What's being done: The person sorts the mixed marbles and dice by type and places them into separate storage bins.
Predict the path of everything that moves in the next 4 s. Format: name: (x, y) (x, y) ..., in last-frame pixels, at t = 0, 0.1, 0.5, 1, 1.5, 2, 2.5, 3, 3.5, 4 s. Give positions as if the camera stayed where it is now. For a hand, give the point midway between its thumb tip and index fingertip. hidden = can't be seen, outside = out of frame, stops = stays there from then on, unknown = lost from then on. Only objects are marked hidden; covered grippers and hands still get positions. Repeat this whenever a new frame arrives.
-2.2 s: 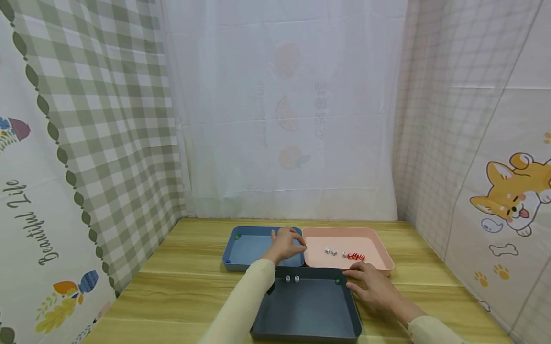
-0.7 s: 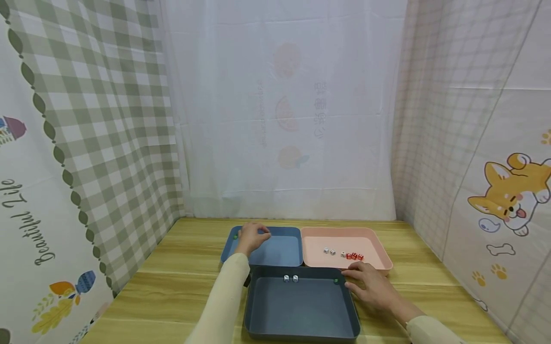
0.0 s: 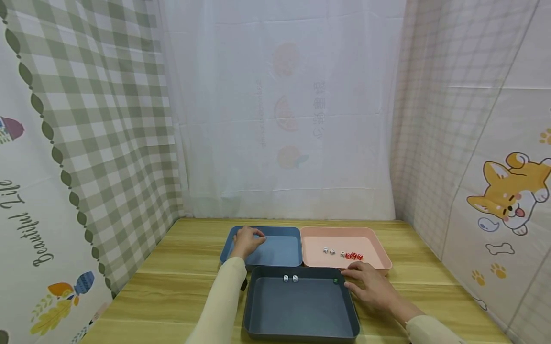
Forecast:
clear glass marble: (263, 238) (264, 239) (264, 252) stops
left hand: (270, 240) (270, 241) (269, 242) (269, 240) (275, 238) (289, 238) (308, 246) (325, 259) (334, 271) (339, 281)

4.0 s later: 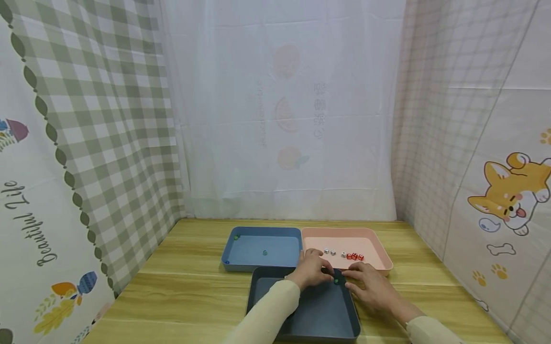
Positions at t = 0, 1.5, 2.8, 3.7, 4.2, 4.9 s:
dark green marble: (336, 281) (337, 285) (320, 257) (294, 241) (282, 239) (269, 239)
left hand: (339, 281) (346, 294) (326, 262) (301, 245) (289, 241) (275, 242)

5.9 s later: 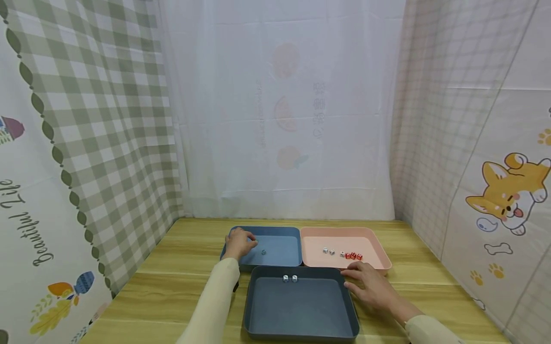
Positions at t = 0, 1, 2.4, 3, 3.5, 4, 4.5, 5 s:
white die: (294, 278) (294, 278) (294, 278) (294, 278) (294, 278) (295, 280) (295, 280) (305, 262)
left hand: (261, 243) (266, 241) (261, 280) (259, 286) stops
right hand: (349, 282) (349, 281) (335, 269) (306, 267) (301, 280) (302, 284) (301, 283) (313, 267)

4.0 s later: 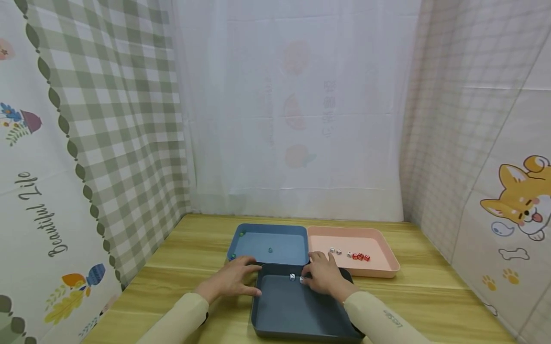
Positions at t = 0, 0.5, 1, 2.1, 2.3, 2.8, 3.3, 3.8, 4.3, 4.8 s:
white die: (301, 279) (302, 279) (312, 261) (378, 253) (375, 258) stops
right hand: (309, 283) (308, 283) (320, 266) (385, 257) (384, 255) (381, 252) (373, 247) (345, 244) (306, 261) (299, 277)

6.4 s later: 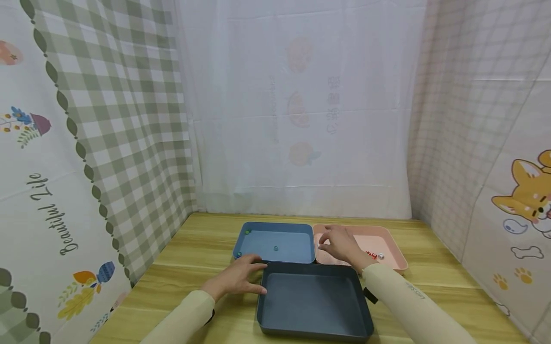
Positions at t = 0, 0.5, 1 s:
white die: (319, 246) (350, 249) (347, 253)
right hand: (326, 249) (357, 251) (357, 252)

